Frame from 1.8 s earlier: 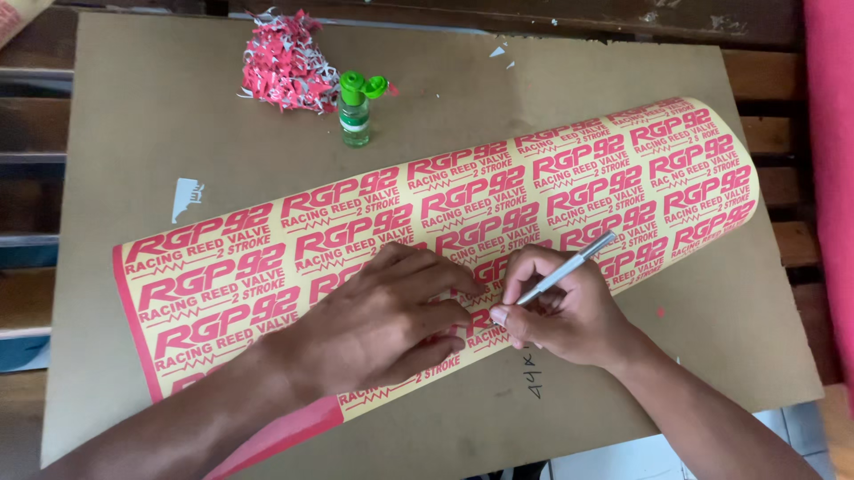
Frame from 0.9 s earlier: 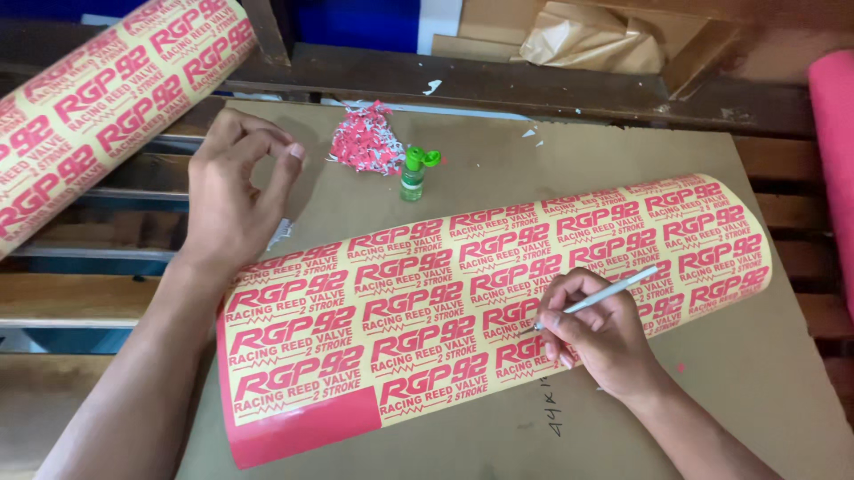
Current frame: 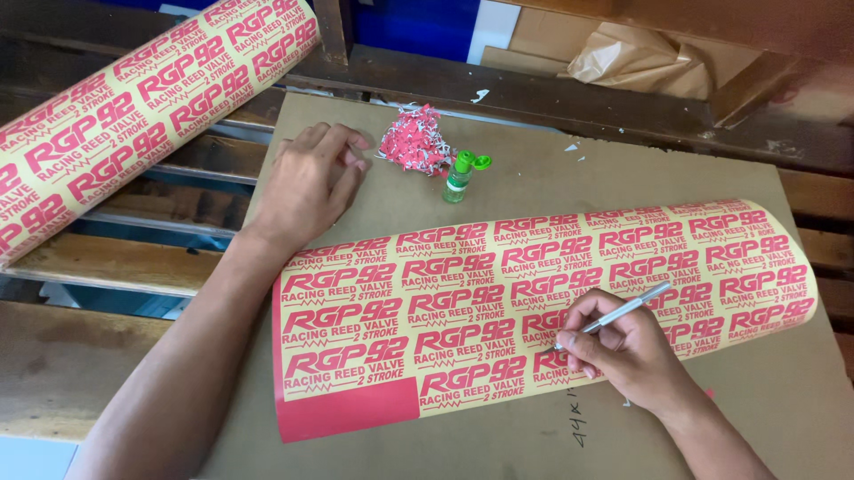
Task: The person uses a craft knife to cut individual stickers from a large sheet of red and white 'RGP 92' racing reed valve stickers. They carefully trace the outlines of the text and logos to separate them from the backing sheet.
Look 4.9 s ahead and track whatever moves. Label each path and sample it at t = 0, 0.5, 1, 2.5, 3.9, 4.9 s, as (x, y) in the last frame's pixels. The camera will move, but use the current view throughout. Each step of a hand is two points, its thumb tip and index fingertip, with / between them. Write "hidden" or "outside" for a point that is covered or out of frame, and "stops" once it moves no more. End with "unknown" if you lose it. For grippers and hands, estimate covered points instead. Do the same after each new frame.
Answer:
silver craft knife: (612, 316) (608, 319) (607, 317) (501, 247) (482, 251) (474, 258)
red and yellow RGP 92 sticker sheet with a solid red corner: (538, 304) (538, 304) (538, 304) (510, 307) (500, 304) (500, 304)
left hand: (360, 164)/(366, 150) (354, 162)/(362, 153) (344, 166)/(354, 152) (419, 301)/(427, 270) (407, 289)/(405, 285) (390, 286)/(397, 272)
right hand: (560, 343)/(567, 340) (558, 345)/(569, 342) (568, 348)/(568, 345) (464, 277)/(470, 267) (441, 282)/(443, 273) (436, 288)/(439, 279)

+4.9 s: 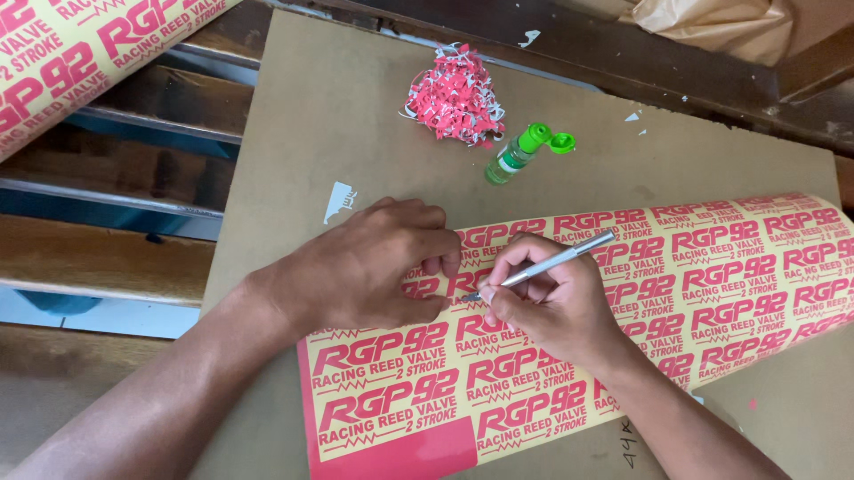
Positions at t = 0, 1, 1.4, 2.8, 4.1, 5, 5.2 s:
silver craft knife: (543, 265) (543, 267) (545, 265) (543, 266) (568, 251) (584, 245) (583, 246)
left hand: (437, 300)/(446, 281) (438, 301)/(444, 280) (440, 301)/(444, 282) (431, 304)/(447, 282) (397, 149)/(436, 86) (454, 315)/(458, 267) (441, 300)/(443, 263)
right hand: (490, 299)/(496, 289) (491, 299)/(495, 290) (491, 299)/(495, 289) (488, 299)/(492, 287) (508, 268)/(517, 258) (527, 251)/(539, 249) (523, 254)/(538, 251)

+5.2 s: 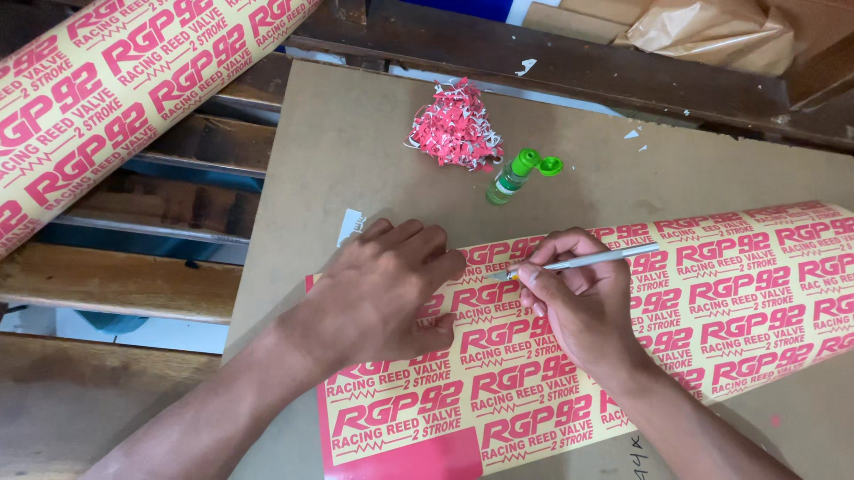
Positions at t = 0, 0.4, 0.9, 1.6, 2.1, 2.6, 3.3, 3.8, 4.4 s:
silver craft knife: (576, 261) (542, 297) (530, 296) (530, 299) (536, 288) (530, 298) (530, 300) (537, 292) (551, 284)
left hand: (443, 316)/(443, 281) (441, 332)/(452, 287) (430, 336)/(445, 298) (429, 337)/(442, 300) (428, 335)/(446, 300) (427, 337)/(443, 308) (427, 338)/(443, 305) (429, 336)/(442, 306) (463, 310)/(452, 310)
right hand: (520, 271)/(534, 268) (483, 316)/(492, 305) (476, 318)/(484, 310) (474, 320)/(481, 314) (482, 313)/(489, 302) (473, 321)/(480, 313) (474, 323)/(480, 314) (480, 316)/(488, 307) (490, 308)/(498, 294)

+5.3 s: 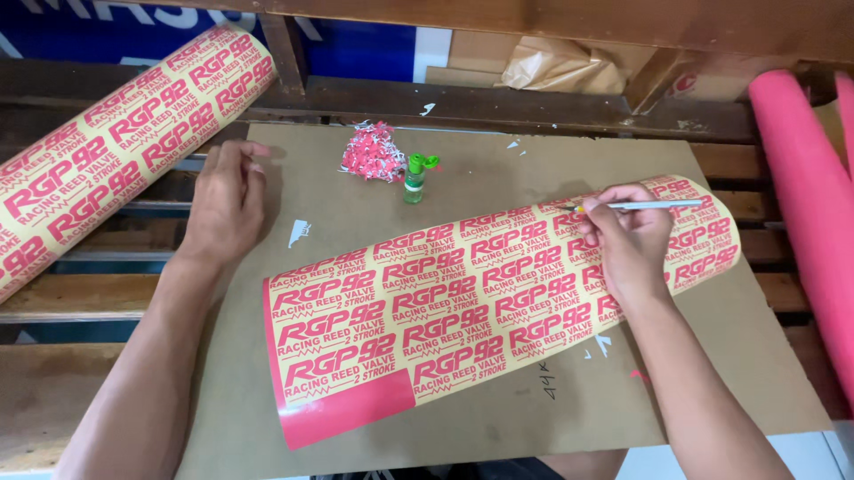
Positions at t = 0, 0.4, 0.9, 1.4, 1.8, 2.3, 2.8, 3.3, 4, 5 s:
silver craft knife: (632, 205) (555, 224) (493, 231) (491, 233) (491, 234) (490, 234) (491, 230) (482, 237) (627, 162) (491, 210)
left hand: (254, 166)/(263, 149) (257, 166)/(254, 158) (263, 164)/(269, 158) (388, 253)/(405, 232) (406, 281)/(419, 263) (403, 279)/(419, 262) (403, 278)/(421, 261) (425, 273)/(422, 256) (262, 154)/(253, 179) (280, 189)/(286, 162)
right hand: (584, 205)/(592, 200) (507, 247)/(512, 238) (458, 257)/(467, 252) (455, 263)/(462, 251) (456, 261)/(459, 254) (456, 262)/(457, 254) (453, 256)/(460, 249) (444, 258)/(448, 251) (577, 167)/(593, 164) (468, 220)/(477, 195)

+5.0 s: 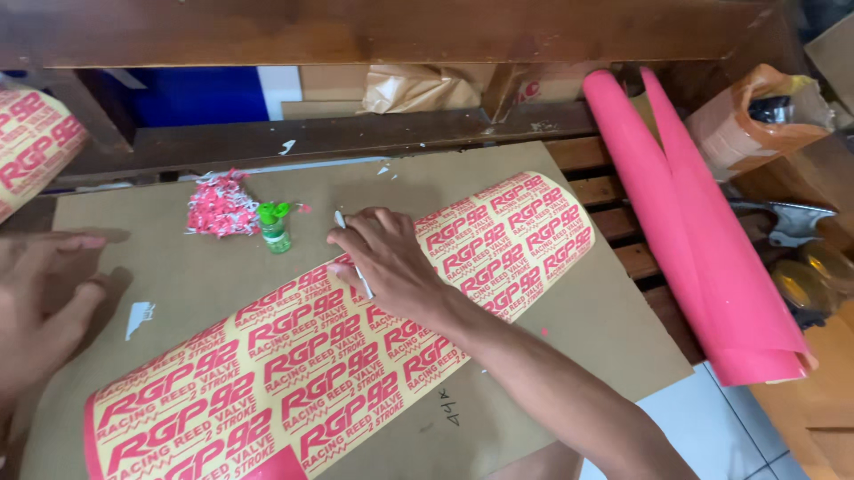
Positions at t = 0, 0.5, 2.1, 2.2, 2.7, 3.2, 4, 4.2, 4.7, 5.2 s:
silver craft knife: (354, 255) (361, 251) (395, 276) (399, 274) (440, 226) (436, 236) (522, 189) (517, 185) (523, 183) (498, 200)
red and yellow RGP 92 sticker sheet with a solid red corner: (354, 340) (354, 340) (388, 303) (388, 305) (388, 310) (375, 300) (354, 316) (361, 309) (355, 311) (346, 321)
left hand: (94, 277)/(97, 244) (117, 267)/(110, 248) (131, 263)/(121, 249) (127, 308)/(129, 278) (262, 375)/(258, 315) (238, 362)/(232, 287) (236, 343)/(233, 295) (237, 340)/(234, 292) (246, 352)/(238, 297) (251, 351)/(245, 299)
right hand: (332, 268)/(335, 242) (336, 274)/(342, 243) (357, 286)/(377, 286) (358, 283)/(379, 281) (395, 227)/(413, 232) (396, 240)/(411, 246) (490, 174)/(494, 188) (488, 171)/(493, 188) (491, 171)/(501, 187) (466, 190)/(473, 202)

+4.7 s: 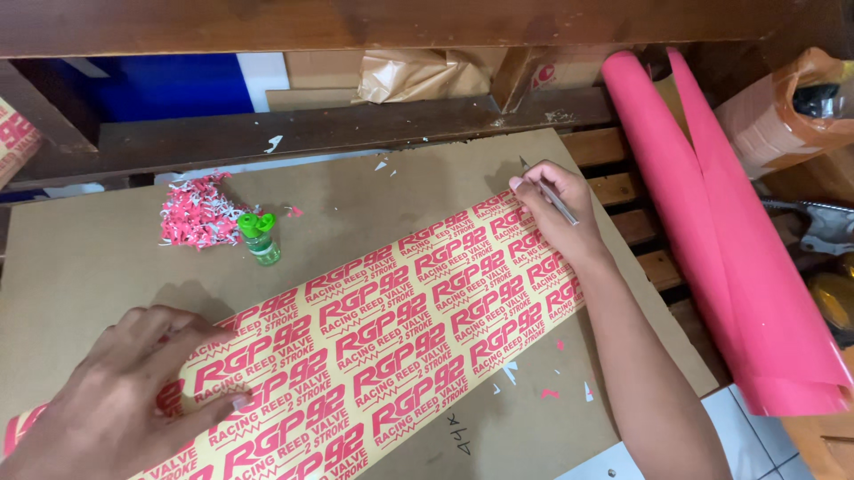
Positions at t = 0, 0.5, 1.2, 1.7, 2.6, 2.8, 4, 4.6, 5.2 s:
silver craft knife: (550, 195) (520, 213) (513, 221) (515, 201) (497, 212) (463, 250) (495, 260) (438, 307) (445, 304)
red and yellow RGP 92 sticker sheet with a solid red corner: (360, 341) (349, 353) (355, 355) (396, 329) (395, 343) (389, 356) (377, 348) (385, 348) (397, 339)
left hand: (238, 399)/(228, 335) (244, 398)/(235, 338) (239, 391)/(233, 343) (297, 368)/(285, 330) (314, 399)/(292, 347) (309, 413)/(287, 361) (277, 407)/(268, 348) (250, 364)/(235, 342) (232, 430)/(226, 356)
right hand: (513, 180)/(524, 198) (484, 202)/(492, 215) (479, 214)/(489, 226) (484, 198)/(492, 208) (461, 211)/(471, 214) (426, 255)/(438, 253) (495, 241)/(467, 268) (418, 314)/(413, 336) (415, 346)/(414, 334)

